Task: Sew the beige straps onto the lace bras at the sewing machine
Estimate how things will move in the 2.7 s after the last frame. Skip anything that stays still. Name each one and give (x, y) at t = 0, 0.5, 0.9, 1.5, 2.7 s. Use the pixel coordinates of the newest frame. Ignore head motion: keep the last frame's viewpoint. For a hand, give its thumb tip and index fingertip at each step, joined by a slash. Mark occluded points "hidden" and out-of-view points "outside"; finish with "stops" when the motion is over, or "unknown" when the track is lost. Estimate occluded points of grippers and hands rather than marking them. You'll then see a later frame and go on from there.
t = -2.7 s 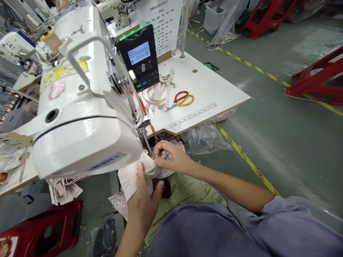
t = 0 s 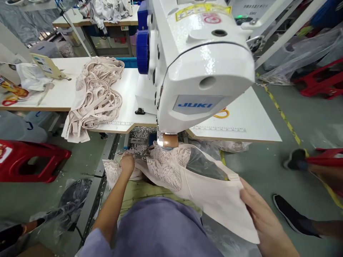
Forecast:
beige lace bra: (180, 173) (186, 157) (176, 157) (176, 157) hidden
beige lace bra: (115, 173) (115, 173) (115, 173) (141, 182) (196, 152)
left hand: (135, 157)/(132, 155) (123, 144)/(120, 148) (126, 155)/(123, 154) (138, 177)/(135, 186) (181, 154)/(182, 145)

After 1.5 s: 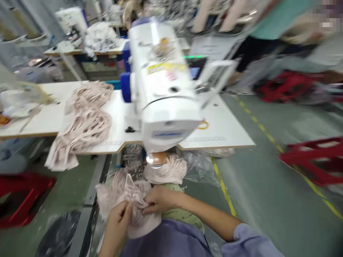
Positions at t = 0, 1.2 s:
beige lace bra: (137, 205) (184, 167)
left hand: (133, 199)/(131, 210) (172, 170)/(173, 160)
right hand: (145, 215)/(152, 207) (200, 134)/(195, 136)

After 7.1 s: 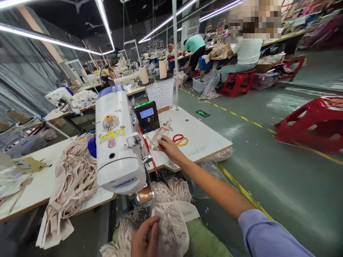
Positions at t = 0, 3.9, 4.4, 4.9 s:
beige lace bra: (171, 225) (155, 220) (155, 218) (157, 209)
left hand: (156, 222)/(160, 218) (144, 198)/(149, 196) (145, 199)/(149, 200) (144, 199)/(147, 196)

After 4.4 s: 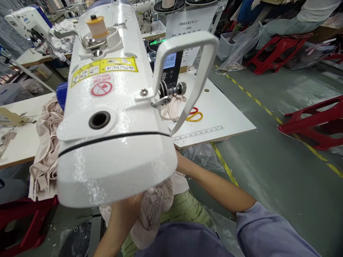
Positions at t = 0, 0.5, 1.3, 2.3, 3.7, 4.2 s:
beige lace bra: (155, 202) (159, 193) (159, 188) (159, 197) (166, 222) (164, 224)
beige bra strap: hidden hidden (151, 164) (154, 161) (163, 163) (164, 164)
left hand: (145, 180)/(149, 179) (144, 181)/(147, 176) (139, 184)/(142, 178) (144, 187)/(141, 184) (164, 198)/(164, 203) (166, 199)/(165, 206)

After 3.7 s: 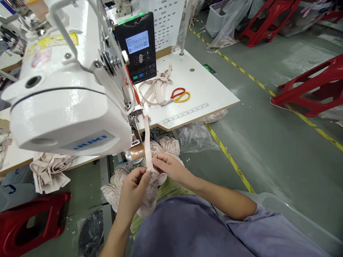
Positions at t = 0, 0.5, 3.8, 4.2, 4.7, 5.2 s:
beige lace bra: (152, 189) (151, 191) (147, 166) stops
beige bra strap: (147, 143) (148, 144) hidden (137, 149) stops
left hand: (149, 171)/(152, 176) (151, 171)/(152, 178) (132, 164)/(135, 155) (130, 163)/(135, 157) (135, 163)/(138, 157) (132, 162)/(131, 154)
right hand: (151, 159)/(154, 168) (149, 169)/(151, 171) (134, 134)/(131, 134) (131, 133)/(128, 130) (134, 132)/(130, 130) (136, 132)/(133, 131)

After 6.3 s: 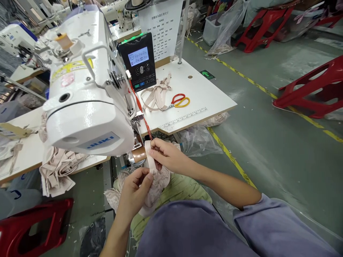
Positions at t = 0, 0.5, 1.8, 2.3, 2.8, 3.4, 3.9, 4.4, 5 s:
beige lace bra: (157, 186) (155, 181) (154, 164) (153, 163) (152, 164) (148, 167) (149, 168) (154, 180) (180, 195)
beige bra strap: (150, 156) (147, 155) hidden hidden hidden (142, 150) (138, 148) (139, 159) (160, 167)
left hand: (151, 173)/(152, 178) (152, 169)/(151, 182) (148, 167)/(142, 155) (147, 166)/(142, 153) (137, 168)/(131, 158) (129, 161)/(130, 168) (131, 161)/(129, 163) (147, 169)/(149, 168) (173, 188)/(183, 177)

